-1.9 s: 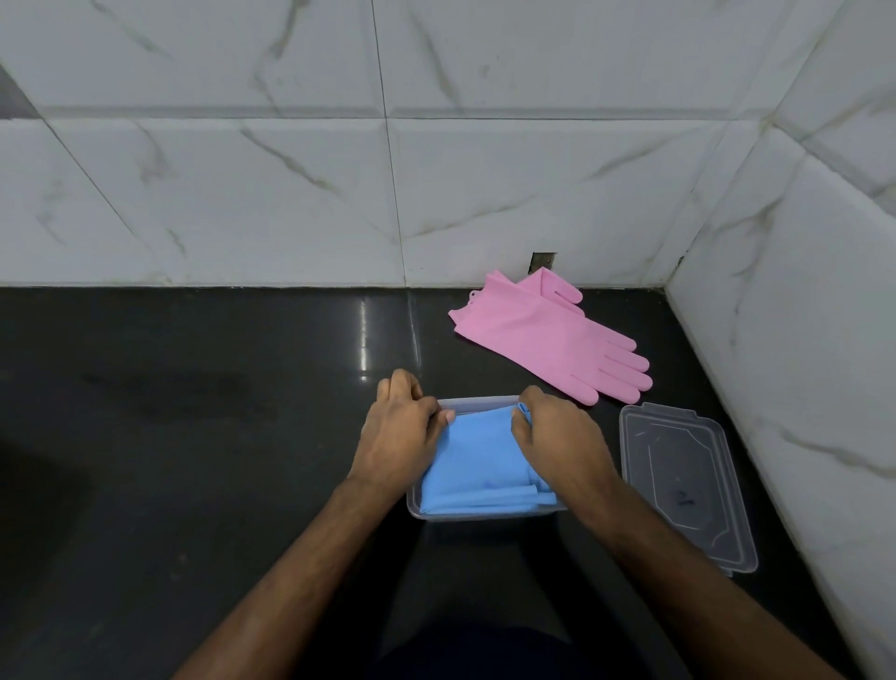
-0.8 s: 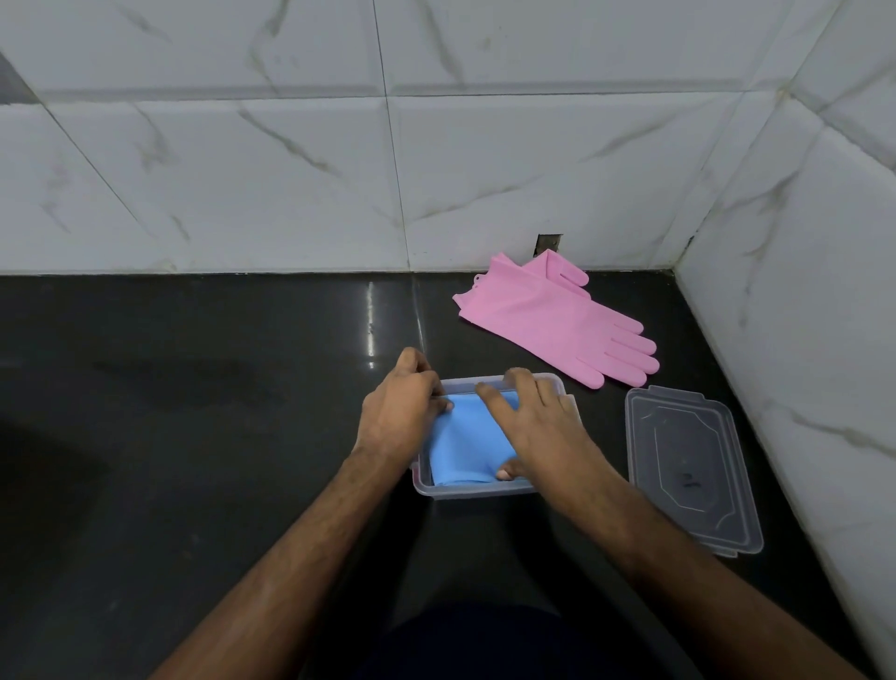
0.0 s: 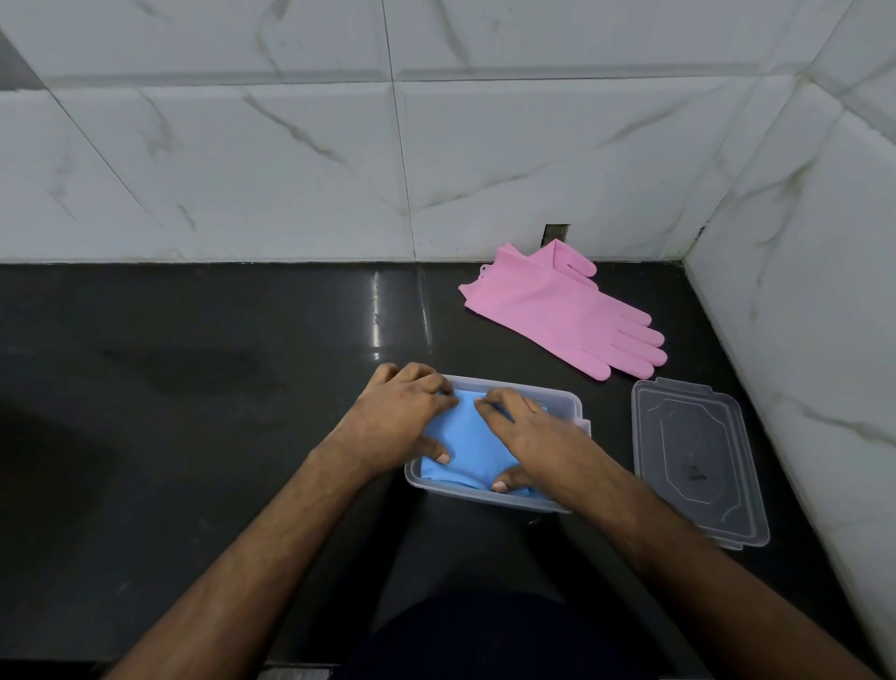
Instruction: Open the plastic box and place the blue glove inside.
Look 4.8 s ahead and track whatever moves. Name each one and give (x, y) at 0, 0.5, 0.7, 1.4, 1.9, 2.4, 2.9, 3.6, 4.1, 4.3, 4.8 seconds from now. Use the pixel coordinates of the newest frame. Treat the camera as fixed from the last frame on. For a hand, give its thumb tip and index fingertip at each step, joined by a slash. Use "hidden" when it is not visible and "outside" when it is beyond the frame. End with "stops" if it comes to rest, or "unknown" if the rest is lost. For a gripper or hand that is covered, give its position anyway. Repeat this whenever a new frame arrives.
clear plastic box with red latches: (496, 443) (496, 444) (501, 445) (505, 448) (502, 451) (504, 446) (510, 448) (510, 451) (507, 466) (508, 469) (521, 422)
folded blue glove: (476, 443) (476, 445) (479, 447) (483, 452) (488, 454) (487, 449) (492, 455) (495, 455) (489, 469) (489, 472) (514, 421)
left hand: (453, 448)/(460, 391) (441, 462)/(458, 398) (439, 465)/(453, 400) (435, 457)/(459, 394) (446, 462)/(462, 394) (444, 468)/(457, 410) (437, 451)/(455, 396) (489, 468)/(476, 464) (467, 531)/(466, 506) (473, 526)/(464, 506) (445, 442)/(462, 408)
right hand: (489, 479)/(477, 394) (496, 479)/(490, 400) (493, 483)/(494, 403) (499, 490)/(506, 414) (495, 485)/(504, 407) (507, 485)/(523, 404) (513, 489)/(535, 421) (516, 469)/(493, 444) (537, 503)/(493, 507) (530, 510)/(497, 514) (545, 454)/(517, 433)

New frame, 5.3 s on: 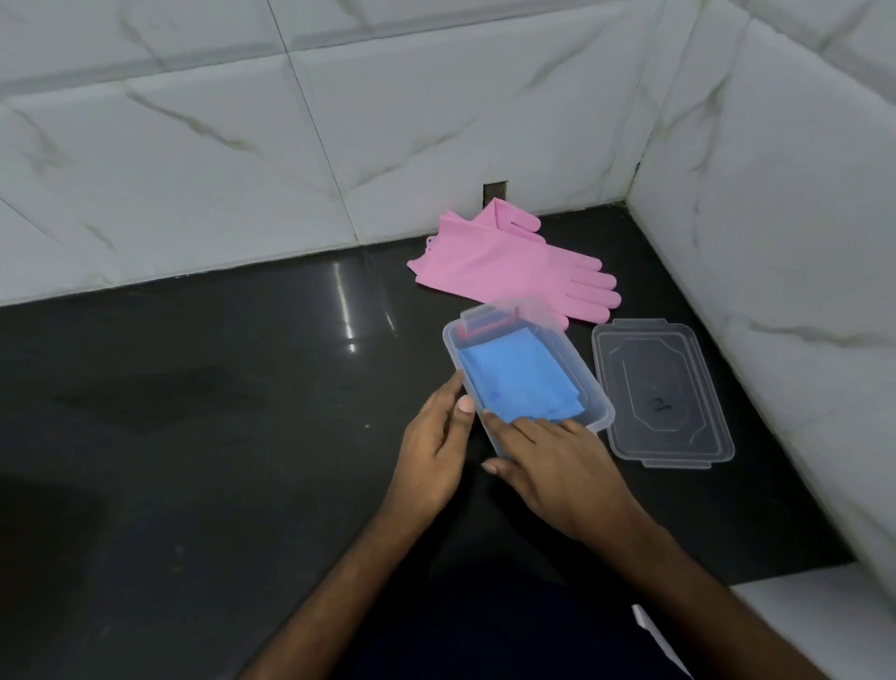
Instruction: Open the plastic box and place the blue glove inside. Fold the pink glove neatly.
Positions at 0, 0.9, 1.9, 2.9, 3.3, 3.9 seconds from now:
clear plastic box with red latches: (528, 381) (556, 390) stops
folded blue glove: (521, 377) (535, 398) (547, 399) stops
pair of pink rubber gloves: (511, 266) (511, 266) (499, 278) (347, 285) (325, 382) (285, 254)
left hand: (464, 399)/(474, 369) (479, 358)/(471, 335) (444, 270)/(432, 259) (237, 263)/(355, 270) (182, 264)/(228, 302) (137, 222)/(229, 247)
right hand: (488, 459)/(490, 418) (530, 370)/(528, 351) (458, 241)/(462, 211) (347, 212)/(338, 220) (321, 234)/(319, 251) (322, 217)/(308, 216)

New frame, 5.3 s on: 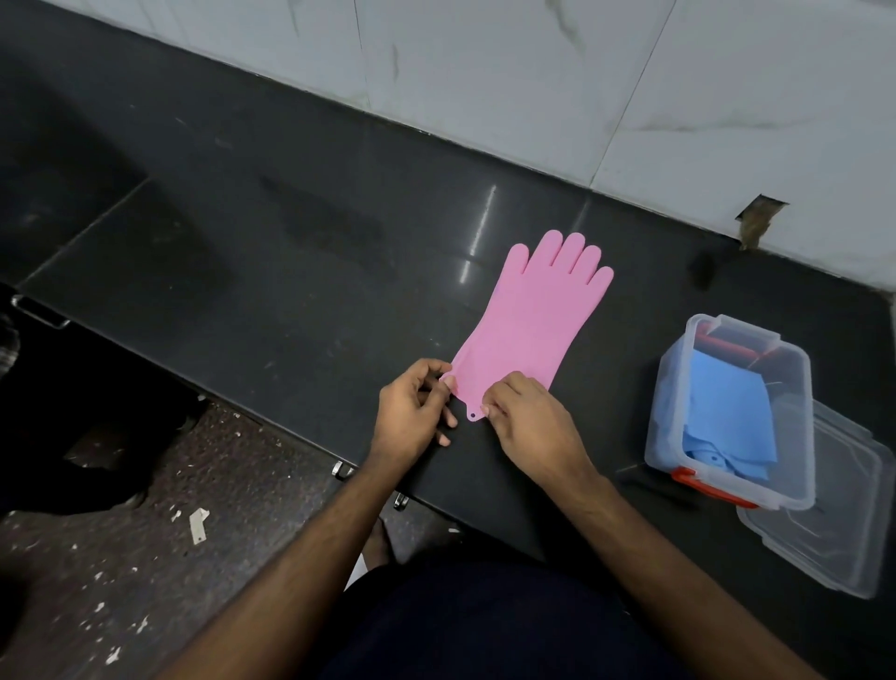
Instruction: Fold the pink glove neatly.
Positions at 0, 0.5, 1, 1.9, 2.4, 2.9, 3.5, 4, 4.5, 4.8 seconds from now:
left hand: (448, 377)/(453, 374) (457, 385)/(453, 375) (453, 364)/(469, 378) (437, 368)/(450, 373) (438, 387)/(446, 378) (446, 381)/(438, 383) (436, 373)/(432, 380) (438, 383)/(433, 383) (459, 373)/(449, 409) (455, 376)/(456, 404)
right hand: (494, 403)/(491, 408) (493, 398)/(492, 402) (465, 411)/(478, 386) (483, 390)/(478, 384) (478, 379)/(469, 365) (474, 394)/(467, 388) (468, 413)/(467, 408) (466, 417)/(463, 414) (465, 415)/(464, 404) (465, 416)/(467, 403)

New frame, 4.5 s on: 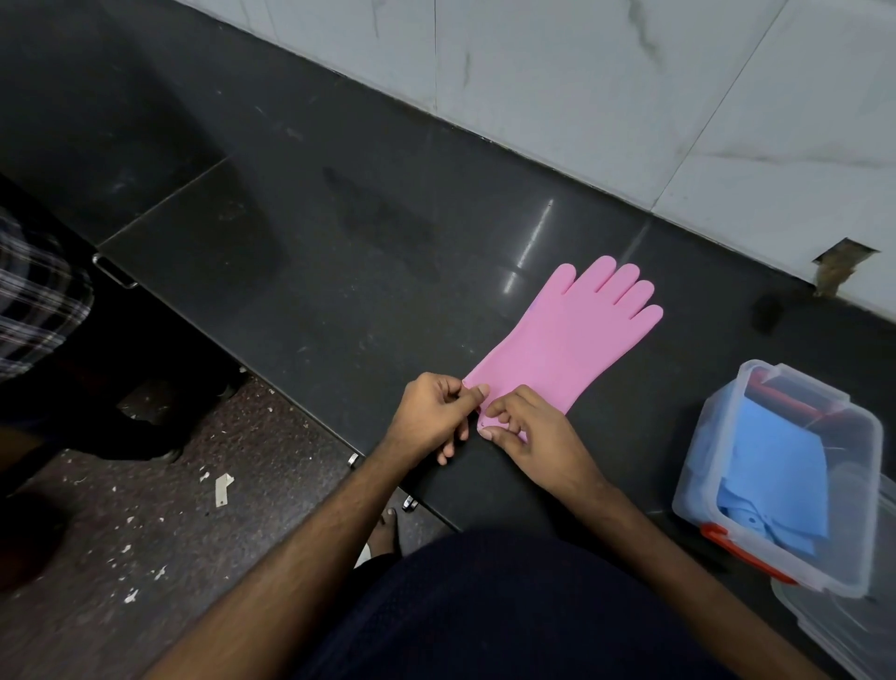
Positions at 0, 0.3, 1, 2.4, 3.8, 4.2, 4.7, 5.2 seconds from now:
pair of pink rubber gloves: (563, 344) (563, 344) (562, 344) (559, 347) (632, 306) (763, 269) hidden hidden
left hand: (485, 385)/(470, 420) (480, 388)/(477, 416) (478, 390)/(484, 415) (474, 421)/(474, 425) (663, 221)/(664, 233) outside unknown
right hand: (484, 429)/(486, 417) (484, 430)/(489, 417) (499, 425)/(495, 417) (490, 437)/(494, 431) (723, 203)/(708, 219) outside unknown

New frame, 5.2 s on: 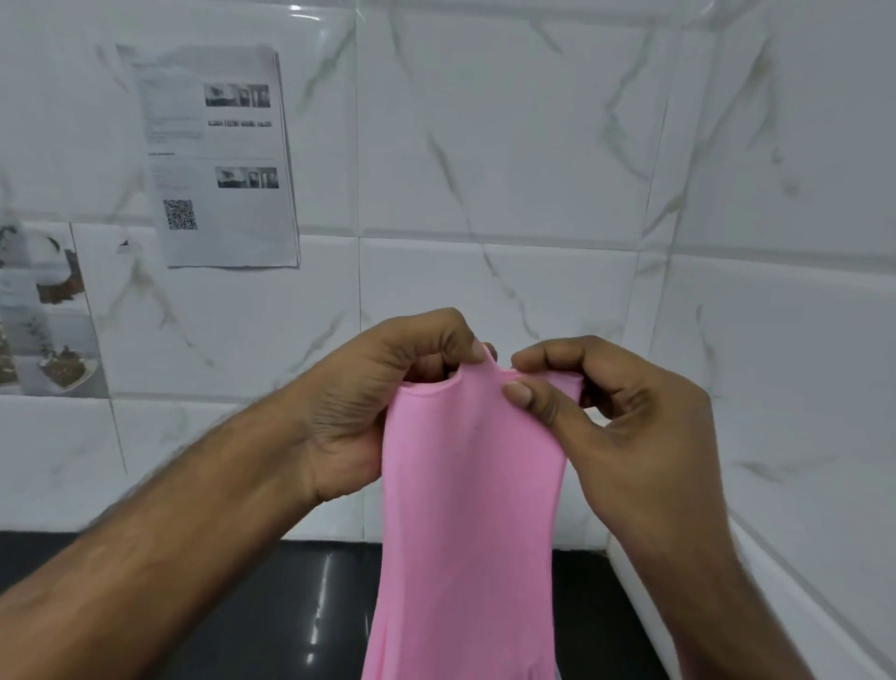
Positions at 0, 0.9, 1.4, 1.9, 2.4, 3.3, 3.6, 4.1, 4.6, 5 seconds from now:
pair of pink rubber gloves: (469, 526) (397, 534) (451, 550) (383, 556) (355, 578) (353, 593) (386, 580) (373, 587) (360, 586) (354, 599)
left hand: (484, 371)/(482, 372) (440, 400)/(377, 375) (434, 430)/(402, 409) (414, 405)/(396, 422) (394, 428)/(375, 423) (401, 461)/(378, 441) (391, 458)/(373, 446) (384, 446)/(366, 446) (406, 472)/(391, 469) (357, 425)/(362, 419)
right hand: (512, 387)/(518, 360) (482, 394)/(510, 368) (489, 404)/(505, 401) (475, 423)/(490, 415) (431, 458)/(450, 431) (445, 470)/(451, 450) (449, 462)/(467, 425) (450, 459)/(459, 420) (389, 470)/(398, 450) (398, 454)/(393, 463)

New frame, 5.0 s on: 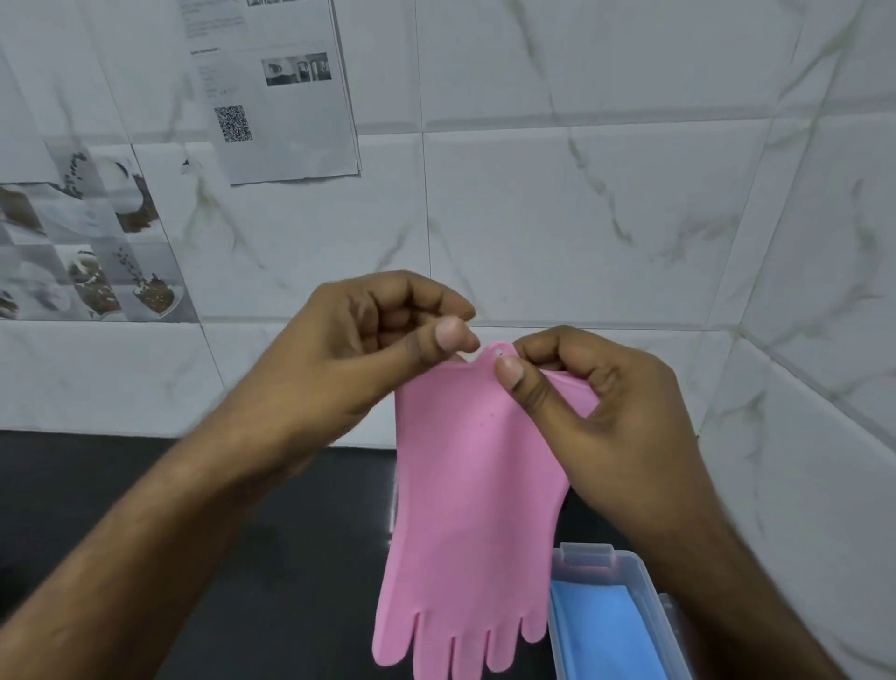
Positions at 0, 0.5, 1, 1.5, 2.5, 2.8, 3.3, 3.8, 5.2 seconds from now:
pair of pink rubber gloves: (473, 508) (421, 495) (357, 517) (396, 488) (415, 646) (412, 660) outside outside outside
left hand: (463, 330)/(462, 326) (384, 371)/(392, 349) (319, 403)/(323, 386) (351, 398)/(357, 391) outside outside outside outside outside
right hand: (505, 362)/(499, 372) (458, 358)/(459, 367) (385, 392)/(388, 387) (403, 384)/(411, 389) outside outside outside (429, 653)/(434, 610) outside

